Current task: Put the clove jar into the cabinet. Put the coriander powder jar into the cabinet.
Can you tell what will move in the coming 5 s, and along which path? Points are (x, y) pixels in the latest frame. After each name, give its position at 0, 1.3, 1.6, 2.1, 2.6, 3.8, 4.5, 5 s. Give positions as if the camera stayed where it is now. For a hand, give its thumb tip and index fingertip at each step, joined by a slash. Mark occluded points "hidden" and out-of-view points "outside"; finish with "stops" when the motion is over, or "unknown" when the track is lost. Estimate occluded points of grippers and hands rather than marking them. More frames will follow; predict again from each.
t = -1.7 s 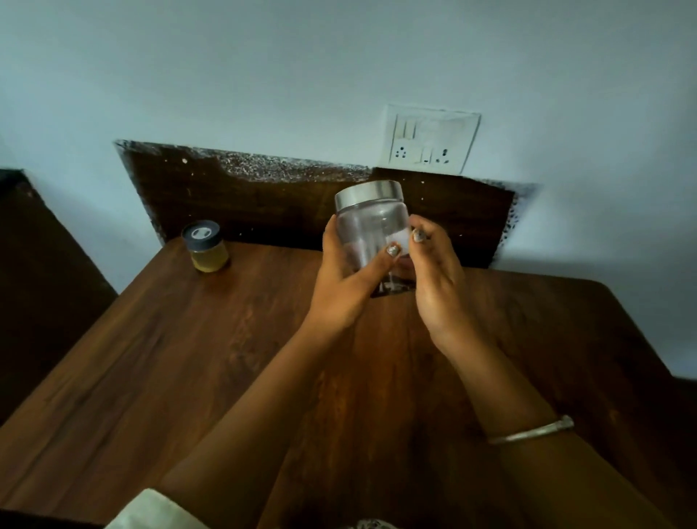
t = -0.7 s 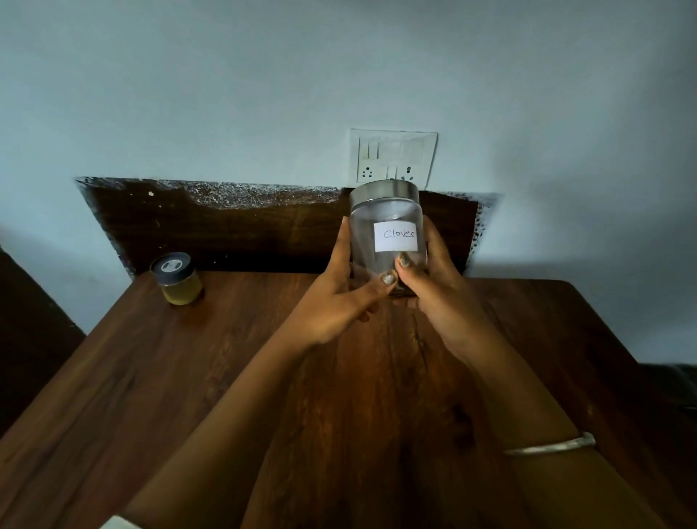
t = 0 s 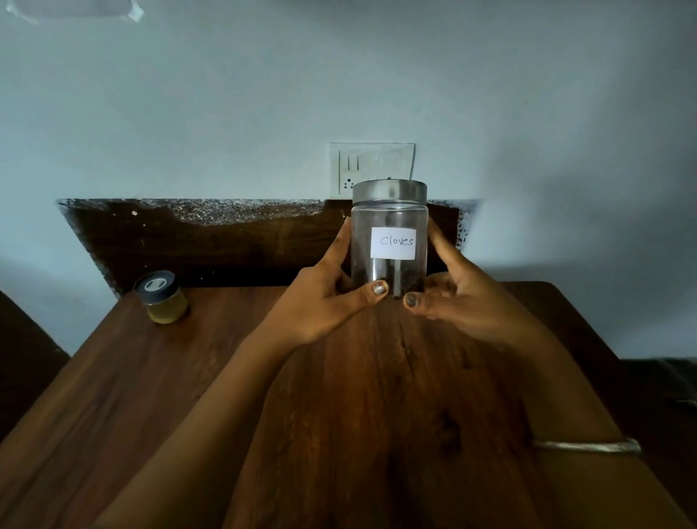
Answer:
cloves jar with steel lid: (389, 238) outside outside outside stops
coriander powder jar with dark lid: (162, 298) hidden hidden hidden hidden (145, 288) (158, 267) (234, 229)
left hand: (383, 284)/(350, 206) outside outside outside (444, 71)/outside (164, 307)/(132, 286) (181, 288)/(143, 264) (277, 254)/(225, 221)
right hand: (401, 301)/(424, 208) outside outside outside (439, 74)/(453, 7) (171, 321)/(190, 280) (176, 305)/(190, 265) (259, 276)/(277, 226)

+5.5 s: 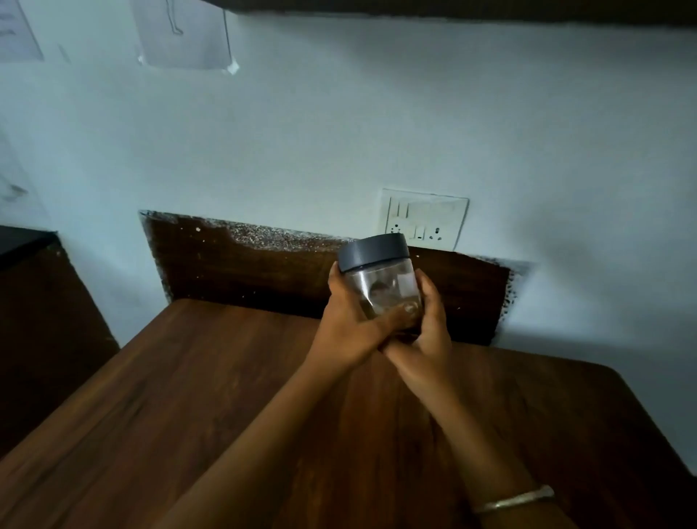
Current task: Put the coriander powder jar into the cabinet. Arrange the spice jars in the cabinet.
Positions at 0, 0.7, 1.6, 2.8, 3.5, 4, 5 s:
coriander powder jar with dark lid: (381, 281) (389, 280) (657, 178) outside outside outside hidden
left hand: (411, 310)/(367, 259) (388, 304)/(366, 244) (584, 240)/(563, 119) outside outside (631, 16)/outside outside
right hand: (367, 326)/(412, 270) (389, 329)/(437, 263) (586, 242)/(686, 154) outside outside outside outside

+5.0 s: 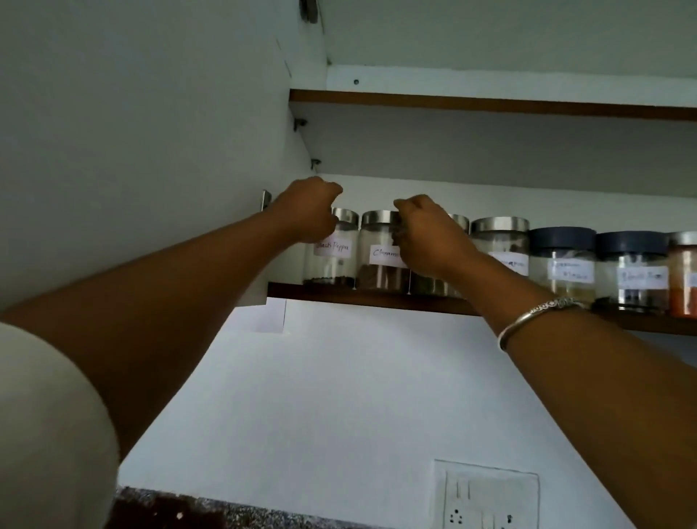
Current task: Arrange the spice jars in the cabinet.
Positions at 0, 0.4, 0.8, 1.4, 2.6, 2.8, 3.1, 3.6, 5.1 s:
cinnamon jar with steel lid: (383, 252) (379, 255) (367, 260) (360, 262) (370, 259) stops
fennel jar with steel lid: (436, 284) (436, 284) (436, 284) (436, 284) (436, 284) (438, 261) (436, 260) (410, 266) (403, 279)
cinnamon jar with steel lid: (502, 249) (502, 249) (502, 249) (502, 249) (502, 249) (499, 263) (496, 262) (460, 268) (438, 282)
left hand: (334, 214)/(333, 192) (340, 211)/(339, 202) (335, 225)/(327, 223) (327, 243)/(324, 236) (399, 210)/(399, 205) (468, 218)/(462, 193) (458, 217)/(452, 210) (419, 232)/(417, 226) (431, 265)/(423, 252)
right hand: (399, 239)/(397, 204) (379, 222)/(377, 210) (366, 233)/(371, 229) (358, 245)/(364, 245) (406, 205)/(412, 202) (468, 207)/(474, 204) (493, 217)/(493, 212) (459, 236)/(474, 233) (434, 270)/(430, 241)

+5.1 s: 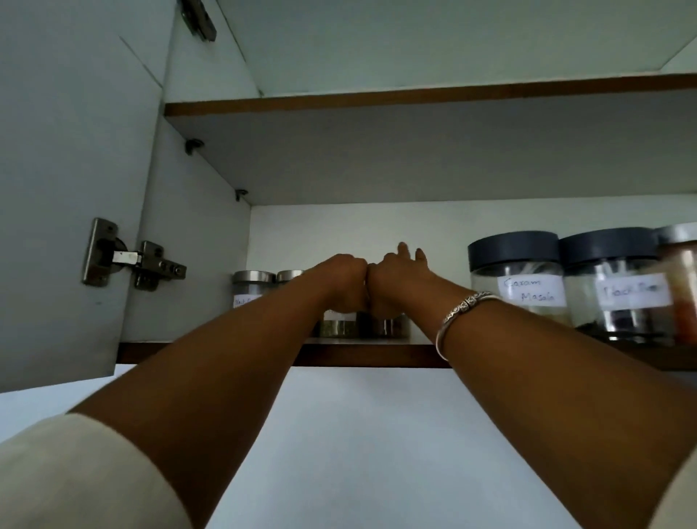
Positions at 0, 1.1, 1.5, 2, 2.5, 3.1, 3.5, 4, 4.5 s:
fennel jar with steel lid: (341, 319) hidden hidden (350, 291) stops
cinnamon jar with steel lid: (386, 320) hidden hidden hidden hidden (386, 286) stops
garam masala jar with dark lid: (519, 281) (515, 293) (472, 300) (451, 304) (447, 305) (449, 307) (451, 308) (478, 301) (478, 301)
black pepper jar with dark lid: (615, 286) (609, 293) (547, 302) (511, 305) (494, 303) stops
left hand: (370, 299)/(363, 283) (510, 246)/(523, 238) (471, 269)/(481, 256) (450, 275)/(459, 265) (445, 291)/(443, 276) (448, 285)/(443, 271) (447, 287)/(443, 272) (473, 286)/(463, 248) (609, 262)/(591, 228)
right hand: (376, 304)/(373, 269) (583, 250)/(572, 237) (531, 270)/(535, 266) (499, 279)/(509, 278) (499, 287)/(494, 289) (502, 289)/(488, 282) (511, 293)/(483, 272) (497, 287)/(471, 247) (601, 237)/(574, 207)

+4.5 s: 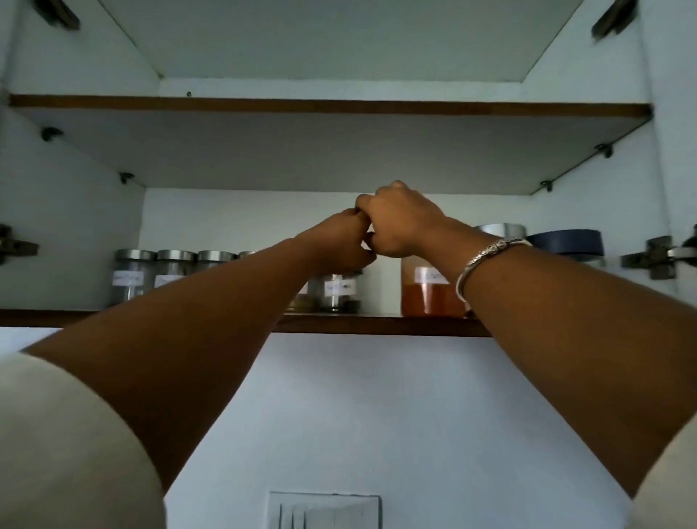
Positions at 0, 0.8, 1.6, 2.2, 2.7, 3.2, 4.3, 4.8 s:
cloves jar with steel lid: (501, 236) (478, 276) (428, 283) stops
coriander powder jar with dark lid: (568, 251) (568, 251) (568, 251) (568, 251) (568, 251) (571, 276) (474, 287) (466, 288)
red chilli powder jar with steel lid: (431, 284) (419, 276) (385, 284) (384, 285) (384, 276) stops
left hand: (373, 253)/(374, 225) (423, 232)/(425, 224) (391, 256)/(386, 252) (397, 264)/(386, 260) (419, 251)/(414, 239) (432, 291)/(420, 300) (432, 298)/(417, 318) (431, 298)/(420, 319)
right hand: (366, 233)/(358, 208) (479, 226)/(466, 226) (432, 250)/(420, 247) (428, 263)/(421, 262) (433, 257)/(425, 247) (527, 226)/(529, 220) (478, 271)/(470, 258) (476, 273)/(466, 265)

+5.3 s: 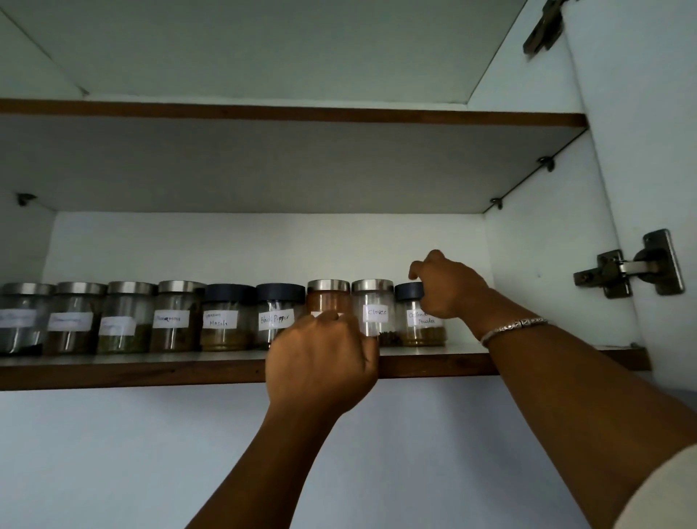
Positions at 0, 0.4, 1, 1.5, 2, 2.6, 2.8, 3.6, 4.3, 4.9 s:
cinnamon jar with steel lid: (74, 317) (74, 317) (74, 317) (74, 317) (74, 317) (74, 317) (74, 317) (28, 323) (3, 325) outside
fennel jar with steel lid: (126, 317) (126, 317) (126, 317) (126, 317) (126, 317) (126, 317) (126, 317) (114, 319) (95, 321) (85, 330)
left hand: (362, 326)/(345, 347) (361, 324)/(343, 338) (352, 419)/(340, 351) outside outside outside outside/(20, 292) (62, 306)/(102, 285) (87, 301)/(108, 276) (102, 290)/(124, 253)
right hand: (426, 301)/(414, 275) (404, 343)/(414, 348) (378, 387)/(411, 351) outside/(138, 471) outside (89, 316)/(126, 290) (102, 329)/(125, 290) (123, 296)/(110, 288) (120, 299)/(106, 289) (182, 292)/(183, 268)

